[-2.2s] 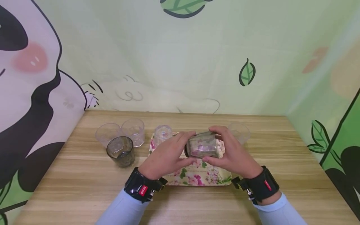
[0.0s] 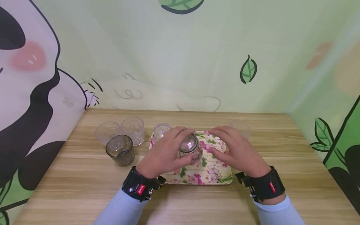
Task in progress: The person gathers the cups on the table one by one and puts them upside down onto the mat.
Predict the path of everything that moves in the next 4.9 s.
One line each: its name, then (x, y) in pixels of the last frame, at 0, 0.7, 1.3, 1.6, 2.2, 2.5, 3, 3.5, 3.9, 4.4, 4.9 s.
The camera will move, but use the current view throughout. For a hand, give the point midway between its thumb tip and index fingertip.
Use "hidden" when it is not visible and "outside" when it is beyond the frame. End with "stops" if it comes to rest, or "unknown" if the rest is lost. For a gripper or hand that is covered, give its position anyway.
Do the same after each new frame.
smoky gray glass cup: (191, 149) (191, 150) (191, 150) (189, 150) (188, 147) (188, 147) (188, 147) (187, 146) (189, 149) (186, 144) (184, 143)

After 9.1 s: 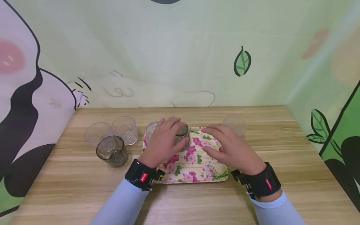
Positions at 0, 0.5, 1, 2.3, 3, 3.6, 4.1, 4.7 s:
right hand: (198, 138) (198, 137) (198, 136) (210, 131) (215, 127) (218, 125) stops

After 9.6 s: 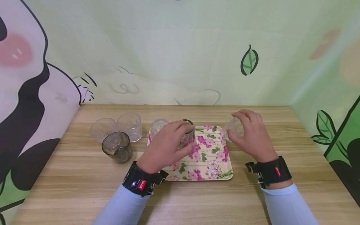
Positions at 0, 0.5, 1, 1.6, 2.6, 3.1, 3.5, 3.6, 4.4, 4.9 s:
clear glass cup: (236, 128) (233, 129) (232, 129) (226, 132) (216, 135) (210, 136) (207, 137) (207, 137) (204, 139) (204, 140)
left hand: (191, 134) (191, 134) (192, 134) (192, 134) (195, 135) (195, 137) (196, 138) stops
right hand: (225, 122) (224, 122) (224, 122) (219, 125) (212, 127) (209, 128) (207, 128) (207, 128) (206, 130) (206, 131)

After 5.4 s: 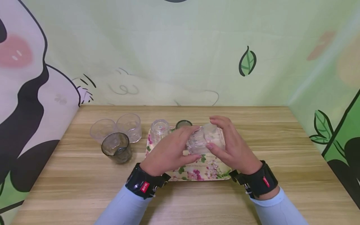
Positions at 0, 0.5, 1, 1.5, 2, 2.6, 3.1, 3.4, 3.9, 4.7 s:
clear glass cup: (203, 139) (205, 136) (199, 136) (196, 138) (195, 138) (196, 142) (198, 143) (203, 142) (207, 139) (209, 136)
left hand: (196, 139) (196, 137) (194, 136) (195, 135) (195, 136) (196, 137) (199, 138) (204, 138) (208, 135) (211, 134)
right hand: (205, 131) (208, 128) (211, 125) (209, 127) (210, 126) (212, 126) (212, 126) (212, 126) stops

